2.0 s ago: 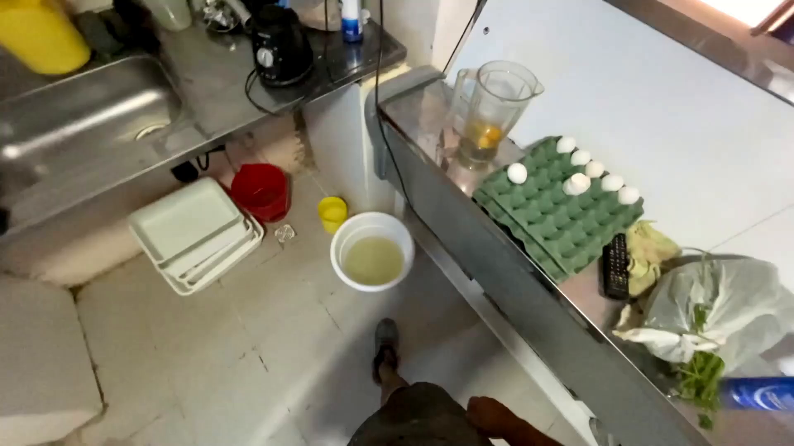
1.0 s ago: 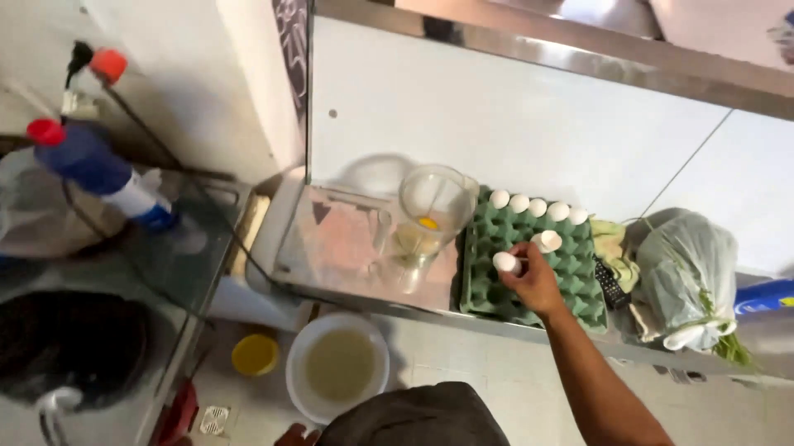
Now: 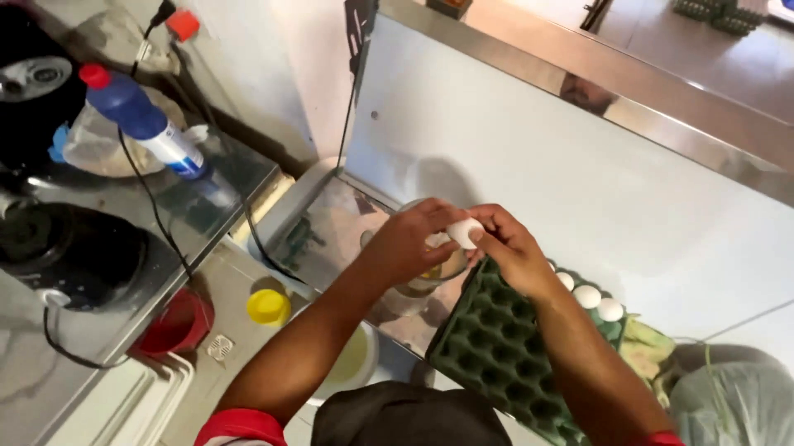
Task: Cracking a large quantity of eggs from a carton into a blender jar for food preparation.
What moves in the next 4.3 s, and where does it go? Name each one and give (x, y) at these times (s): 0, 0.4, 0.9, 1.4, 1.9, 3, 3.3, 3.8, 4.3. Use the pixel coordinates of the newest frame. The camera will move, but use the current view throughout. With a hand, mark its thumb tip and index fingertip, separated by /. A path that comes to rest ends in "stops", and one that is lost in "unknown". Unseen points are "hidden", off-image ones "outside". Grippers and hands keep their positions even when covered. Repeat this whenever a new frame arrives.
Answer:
white egg: (465, 233) (459, 234) (443, 232) (455, 235) (460, 250) (572, 328) hidden hidden hidden
white egg: (518, 262) (518, 262) (518, 262) (518, 262) (518, 262) (523, 267) (531, 262) (396, 339) (420, 326)
white egg: (610, 310) (610, 310) (610, 310) (610, 310) (610, 310) (610, 310) (604, 310) (501, 259) (448, 242)
left hand: (458, 248)/(467, 218) (452, 249)/(461, 219) (430, 242)/(449, 219) (405, 246)/(416, 223) (450, 268)/(433, 238) (520, 272)/(529, 258) (527, 274)/(534, 252) (415, 338)/(421, 333) (439, 260)/(451, 227)
right hand: (474, 232)/(466, 215) (458, 237)/(453, 217) (443, 239)/(443, 214) (443, 242)/(444, 212) (445, 266)/(460, 234) (558, 340)/(580, 307) (595, 325)/(604, 298) (497, 272)/(507, 244) (449, 245)/(446, 226)

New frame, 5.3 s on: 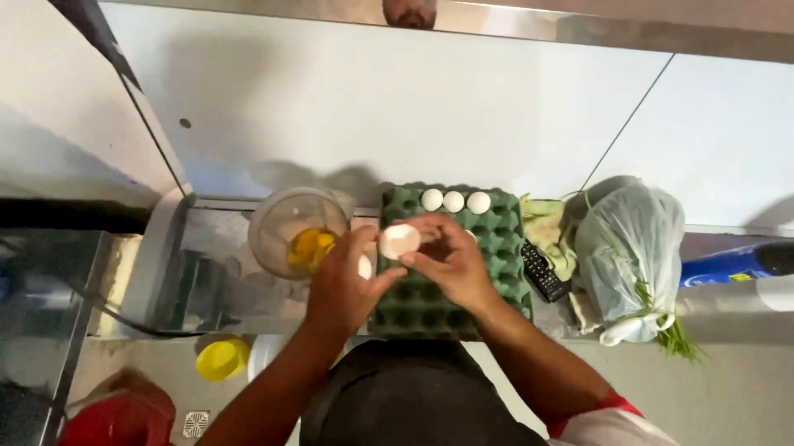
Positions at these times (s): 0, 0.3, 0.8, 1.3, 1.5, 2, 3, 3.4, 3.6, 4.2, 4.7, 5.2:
white egg: (365, 266) (391, 278) (328, 318) (281, 297) (283, 265) (280, 261) (275, 255) (395, 267) (396, 273) (324, 332) (266, 301) (267, 248)
white egg: (454, 201) (454, 201) (454, 201) (454, 201) (454, 201) (454, 201) (454, 201) (454, 201) (454, 201) (466, 191) (372, 225) (302, 223)
white egg: (478, 202) (478, 202) (478, 186) (336, 244) (320, 228) (289, 229) (303, 219) (469, 228) (463, 238) hidden hidden hidden
white egg: (398, 242) (464, 241) hidden hidden hidden hidden hidden hidden hidden hidden hidden hidden
left hand: (401, 267)/(373, 234) (420, 283)/(408, 242) (359, 318)/(347, 295) (313, 281)/(301, 271) (310, 254)/(307, 217) (292, 244)/(292, 207) (307, 247)/(285, 225) (421, 275)/(411, 232) (418, 276)/(411, 241) (353, 327)/(344, 313) (303, 287)/(287, 271) (301, 245)/(298, 209)
right hand: (405, 253)/(414, 218) (463, 253)/(476, 216) (471, 200)/(479, 174) (335, 261)/(333, 222) (321, 243)/(310, 212) (279, 237)/(269, 220) (311, 239)/(305, 197) (465, 250)/(472, 218) (465, 245)/(468, 212) (462, 207)/(460, 186) (366, 241)/(374, 207) (304, 227)/(298, 208)

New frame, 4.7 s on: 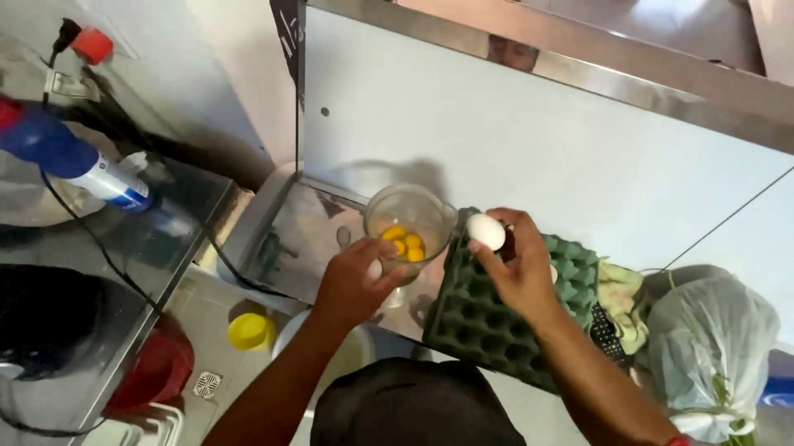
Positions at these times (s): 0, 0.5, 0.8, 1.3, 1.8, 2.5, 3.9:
white egg: (375, 269) (394, 222) (412, 230) (441, 242) (471, 255) (412, 303) hidden
white egg: (517, 230) (517, 230) (517, 230) (517, 230) (517, 230) (518, 230) (423, 211)
white egg: (485, 230) (424, 212) (415, 214) (432, 208) (583, 239) hidden hidden
left hand: (403, 268)/(395, 250) (417, 231)/(427, 199) (407, 237)/(417, 202) (388, 226)/(405, 204) (503, 274)/(495, 227) (439, 304)/(436, 288) (399, 227)/(419, 205)
right hand: (475, 244)/(490, 216) (424, 216)/(419, 199) (404, 218)/(402, 202) (437, 224)/(422, 197) (560, 257)/(582, 226) (511, 243)/(518, 217) (425, 225)/(416, 201)

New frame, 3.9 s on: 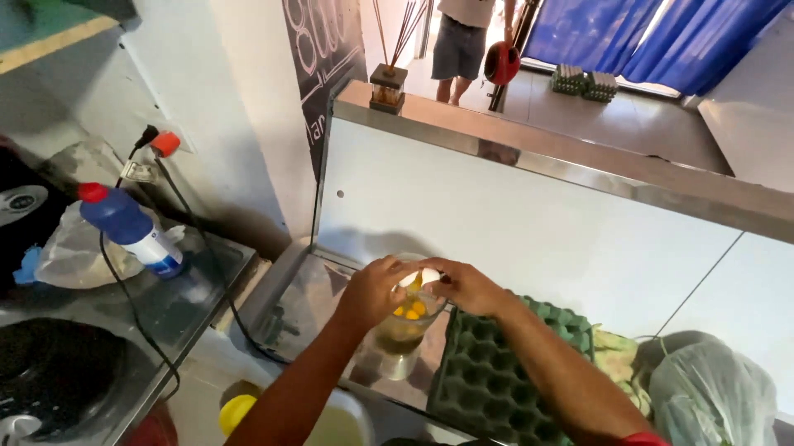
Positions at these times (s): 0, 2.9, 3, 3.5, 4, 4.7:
right hand: (423, 288)/(415, 268) outside/(614, 1) outside/(612, 0) outside/(622, 6) (564, 43)/(579, 41) (454, 327)/(473, 296)

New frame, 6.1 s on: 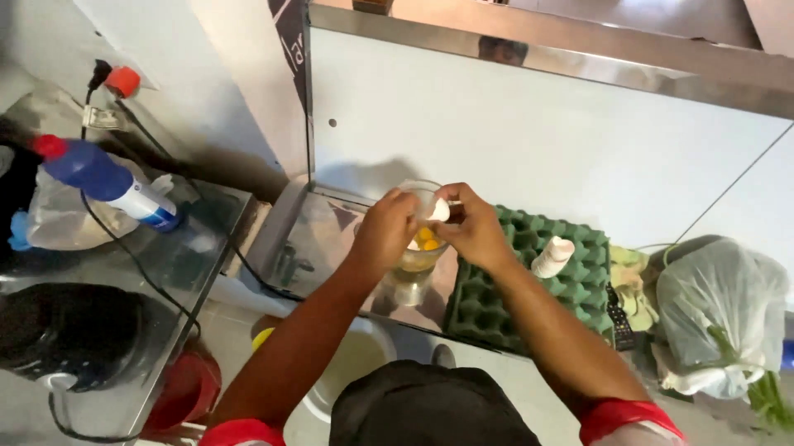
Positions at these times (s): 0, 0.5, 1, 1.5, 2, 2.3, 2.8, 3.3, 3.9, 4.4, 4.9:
white egg: (438, 211) (505, 238) (553, 276) (540, 277) (515, 268) (582, 240) (566, 251) hidden hidden hidden hidden
green cardboard egg tray: (531, 282) (531, 282) (531, 282) (531, 282) (531, 282) (531, 282) (533, 293) (525, 293) (543, 289) (647, 363) outside
stack of empty eggshells: (552, 256) (552, 256) (552, 256) (552, 256) (552, 256) (552, 256) (562, 257) (553, 264) (569, 262) (675, 316) outside
left hand: (413, 223)/(416, 207) (420, 232)/(418, 234) (429, 249)/(422, 242) (413, 239)/(414, 226) (516, 280)/(507, 283) (546, 273)/(548, 243) (509, 290)/(497, 261) (483, 296)/(465, 280) (470, 287)/(452, 272) (585, 356)/(557, 333) outside/(704, 442)
right hand: (436, 224)/(444, 196) (498, 257)/(524, 229) (547, 297)/(566, 269) (535, 295)/(549, 268) (499, 289)/(516, 256) (567, 262)/(586, 235) (558, 261)/(573, 242) (596, 309)/(626, 289) (652, 340)/(672, 315) outside outside

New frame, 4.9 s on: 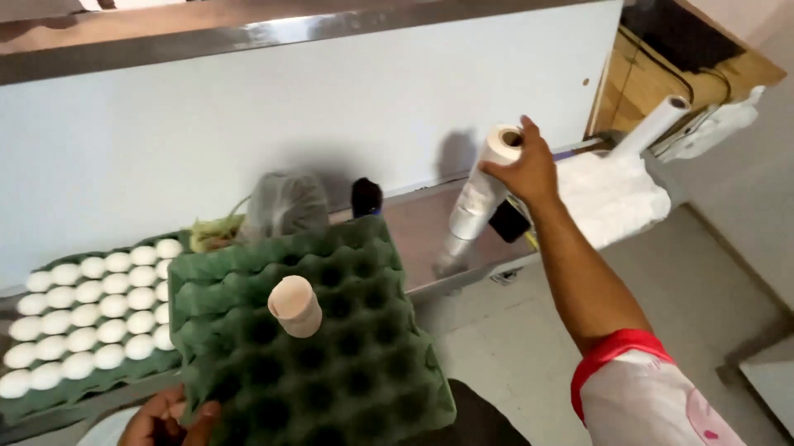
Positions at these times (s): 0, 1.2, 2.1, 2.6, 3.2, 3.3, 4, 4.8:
green cardboard egg tray: (304, 341) (459, 239) (431, 253) (422, 246) (409, 244) stops
stack of empty eggshells: (295, 306) (457, 214) (429, 224) (418, 217) stops
roll of white plastic bags: (486, 182) (621, 133) (639, 141) hidden hidden hidden hidden hidden
white egg: (15, 384) (15, 384) (15, 384) (15, 384) (15, 384) (15, 384) outside outside
white egg: (109, 357) (109, 357) (109, 357) (109, 357) (109, 357) (109, 357) (94, 350) outside
left hand: (214, 400)/(192, 384) (425, 264)/(407, 260) (398, 275)/(377, 272) (395, 295)/(373, 283) outside outside outside outside
right hand: (480, 163)/(525, 116) (619, 116)/(650, 92) (494, 284)/(501, 256) (478, 287)/(484, 253) (146, 427)/(134, 393) (69, 436)/(42, 396) (83, 367)/(81, 342) outside

